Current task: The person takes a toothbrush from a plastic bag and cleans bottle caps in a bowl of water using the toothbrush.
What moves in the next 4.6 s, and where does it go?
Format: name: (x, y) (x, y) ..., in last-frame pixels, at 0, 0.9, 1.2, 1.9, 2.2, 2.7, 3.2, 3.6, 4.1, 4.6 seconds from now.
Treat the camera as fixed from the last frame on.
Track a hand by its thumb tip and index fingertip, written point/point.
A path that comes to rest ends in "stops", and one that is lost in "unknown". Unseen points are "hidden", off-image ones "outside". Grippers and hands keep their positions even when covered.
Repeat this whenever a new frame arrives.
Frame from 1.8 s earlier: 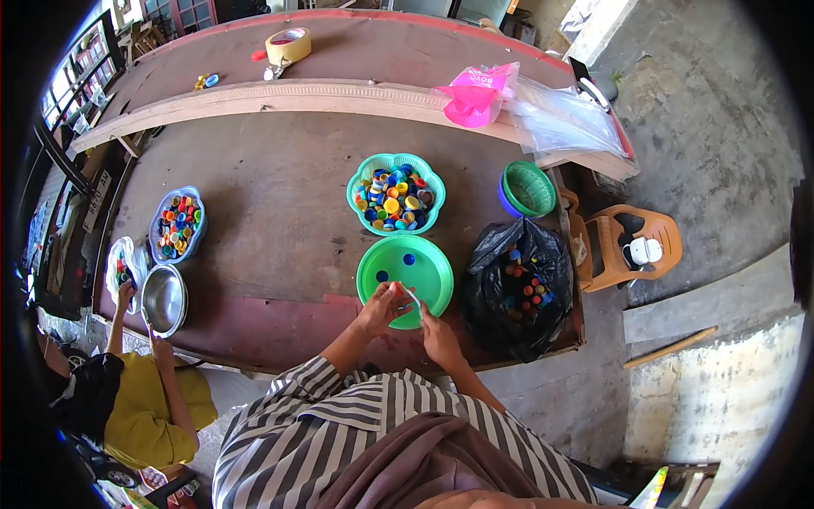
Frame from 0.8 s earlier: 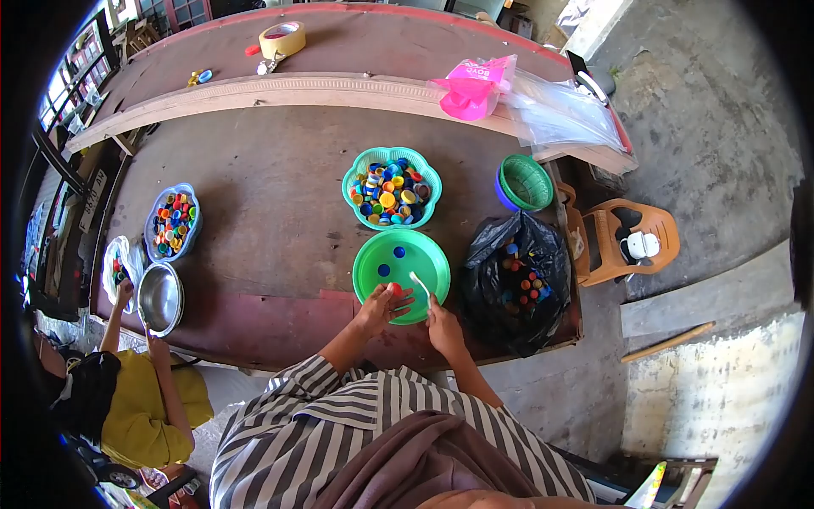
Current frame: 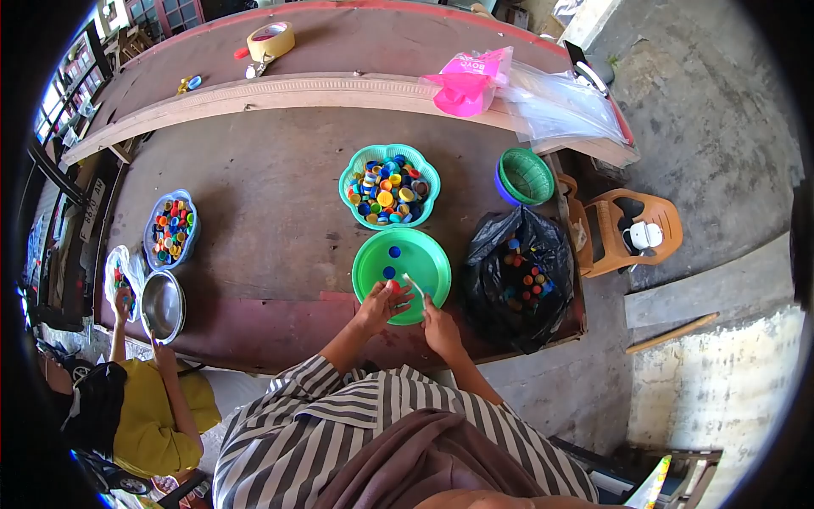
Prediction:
white toothbrush: (416, 288) (437, 293) (436, 295) (412, 277) (417, 298) (426, 293) (410, 298) stops
red bottle cap: (394, 286) (394, 206) stops
dark blue bottle cap: (389, 272) (389, 272) (389, 272) (366, 309) (348, 315) (350, 308) (362, 311) (364, 310) (372, 306) (375, 307)
left hand: (389, 281)/(397, 284) (390, 269)/(391, 257) (395, 289)/(394, 273) (392, 292)/(381, 278) (395, 296)/(388, 284) (393, 286)/(394, 280) stops
right hand: (423, 316)/(425, 296) (447, 317)/(448, 299) (444, 321)/(445, 303) (426, 297)/(426, 288) (425, 322)/(427, 310) (435, 317)/(436, 305) (421, 324)/(421, 311) (424, 323)/(425, 309) (423, 330)/(423, 315) (421, 328)/(423, 316)

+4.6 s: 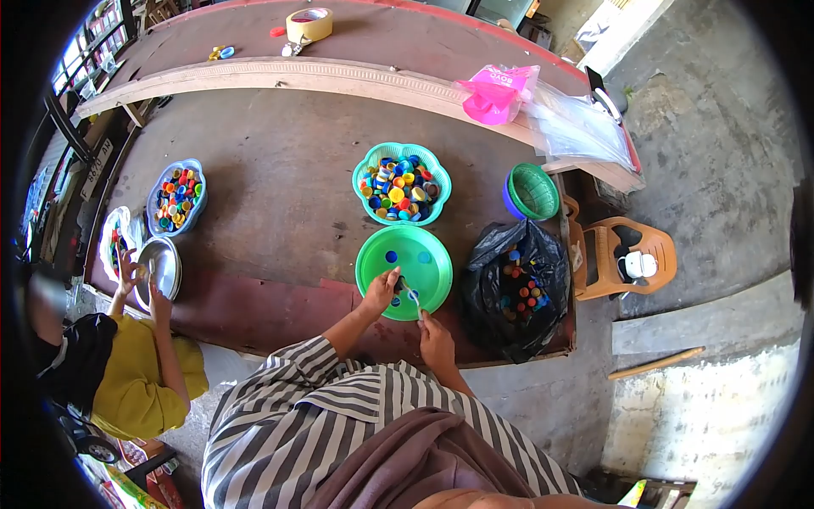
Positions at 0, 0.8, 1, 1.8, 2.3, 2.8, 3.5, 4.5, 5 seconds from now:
white toothbrush: (415, 299) (409, 288) (409, 290) (426, 287) (421, 290) (407, 291) (433, 278) (417, 287) (423, 281)
left hand: (395, 267)/(400, 278) (383, 267)/(392, 277) (386, 266)/(394, 276) (404, 294)/(398, 271) (402, 294)/(396, 271) (400, 293)/(397, 276) (397, 278)/(399, 276) (387, 269)/(396, 274) (404, 290)/(400, 276)
right hand: (419, 325)/(422, 313) (421, 319)/(423, 304) (419, 316)/(421, 302) (441, 309)/(440, 299) (439, 309)/(437, 298) (433, 306)/(430, 295) (441, 302)/(442, 294) (425, 311)/(424, 302) (440, 304)/(437, 294)

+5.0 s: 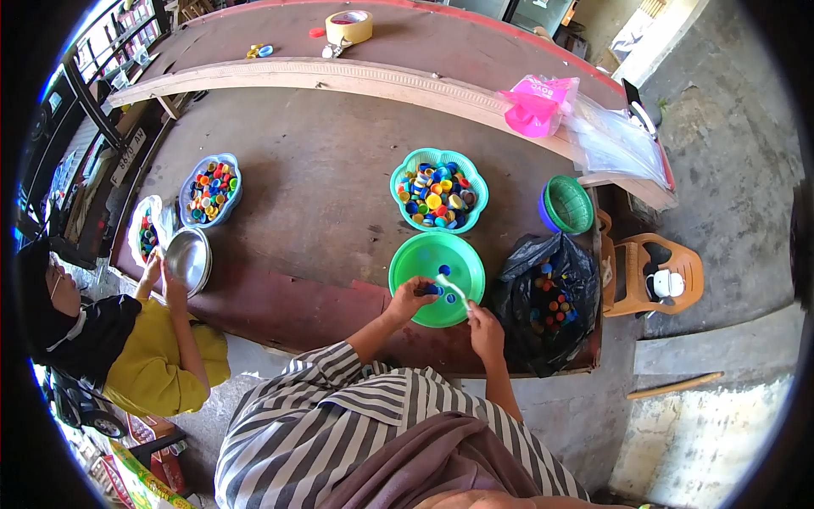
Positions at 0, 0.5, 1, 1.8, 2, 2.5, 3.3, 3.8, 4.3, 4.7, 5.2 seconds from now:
left hand: (436, 297)/(433, 283) (435, 298)/(434, 286) (432, 297)/(430, 284) (429, 295)/(428, 285) (430, 294)/(431, 283) (430, 293)/(432, 281) (430, 293)/(432, 280) (433, 297)/(431, 283) (435, 300)/(434, 287) (436, 297)/(434, 286) (426, 278)/(434, 284)

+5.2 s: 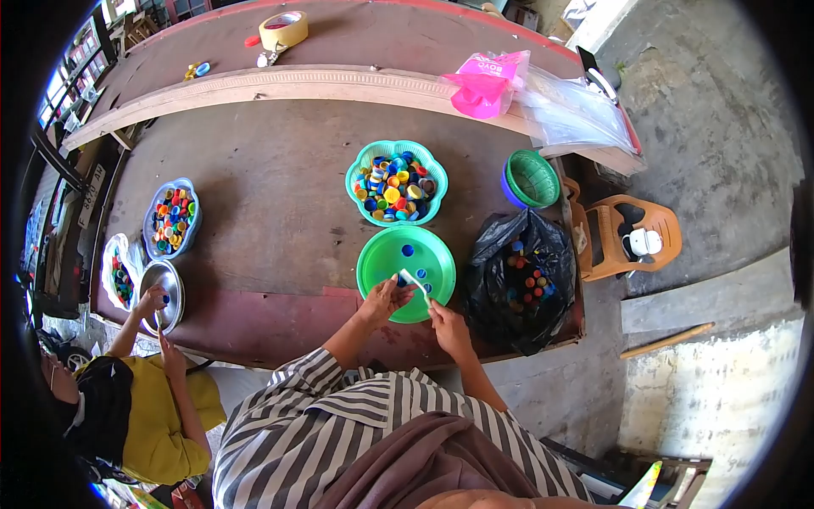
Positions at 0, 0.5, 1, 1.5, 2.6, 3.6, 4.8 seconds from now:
white toothbrush: (418, 285) (416, 290) (436, 283) (432, 292) (426, 291) (419, 286) (418, 278)
dark blue bottle cap: (402, 281) (399, 276) (393, 231) hidden hidden hidden hidden
left hand: (394, 275)/(404, 280) (391, 273)/(403, 277) (401, 235)/(396, 229) (386, 255)/(387, 245) (407, 297)/(404, 284) (401, 296)/(392, 280) (401, 290)/(394, 277)
right hand: (431, 311)/(430, 305) (428, 314)/(428, 307) (446, 305)/(446, 297) (442, 313)/(444, 302) (440, 313)/(439, 302) (438, 294)/(432, 284) (442, 296)/(433, 285)

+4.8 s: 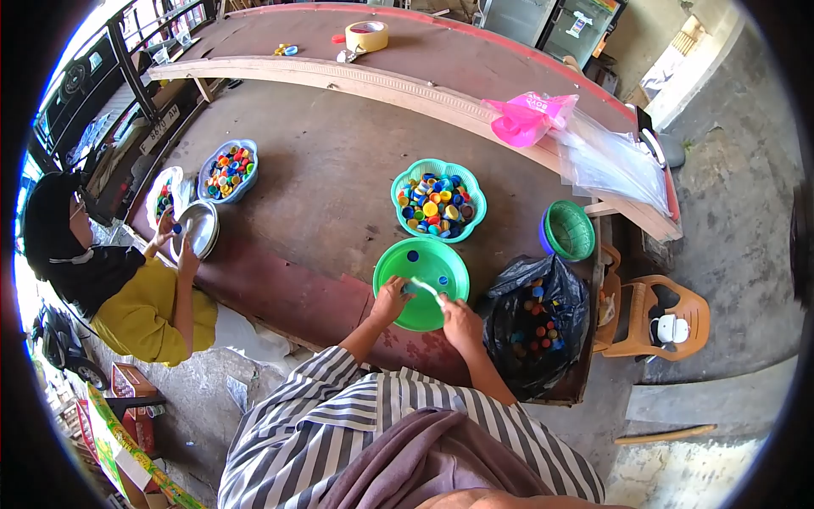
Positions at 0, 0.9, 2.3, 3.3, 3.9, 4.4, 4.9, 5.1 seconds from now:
white toothbrush: (429, 289) (427, 295) (430, 294) (422, 294) (428, 296) (432, 295) (445, 291) (440, 288)
left hand: (411, 297)/(409, 282) (406, 281)/(415, 282) (410, 283)/(414, 282) (409, 296)/(407, 287) (416, 299)/(412, 291) (415, 291)/(415, 284) (412, 290)/(413, 283) (412, 283)/(412, 280)

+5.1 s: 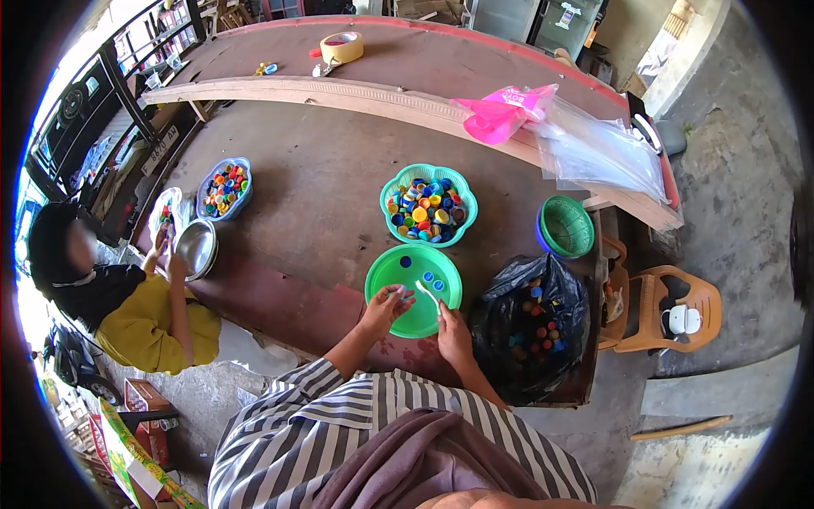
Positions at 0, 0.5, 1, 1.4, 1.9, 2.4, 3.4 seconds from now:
white toothbrush: (430, 294) (428, 292) (422, 294) (412, 300) (424, 298) (431, 298) (416, 298)
left hand: (401, 290)/(402, 287) (398, 286)/(407, 289) (397, 288)/(405, 290) (395, 289)/(403, 292) (406, 301)/(406, 290) stops

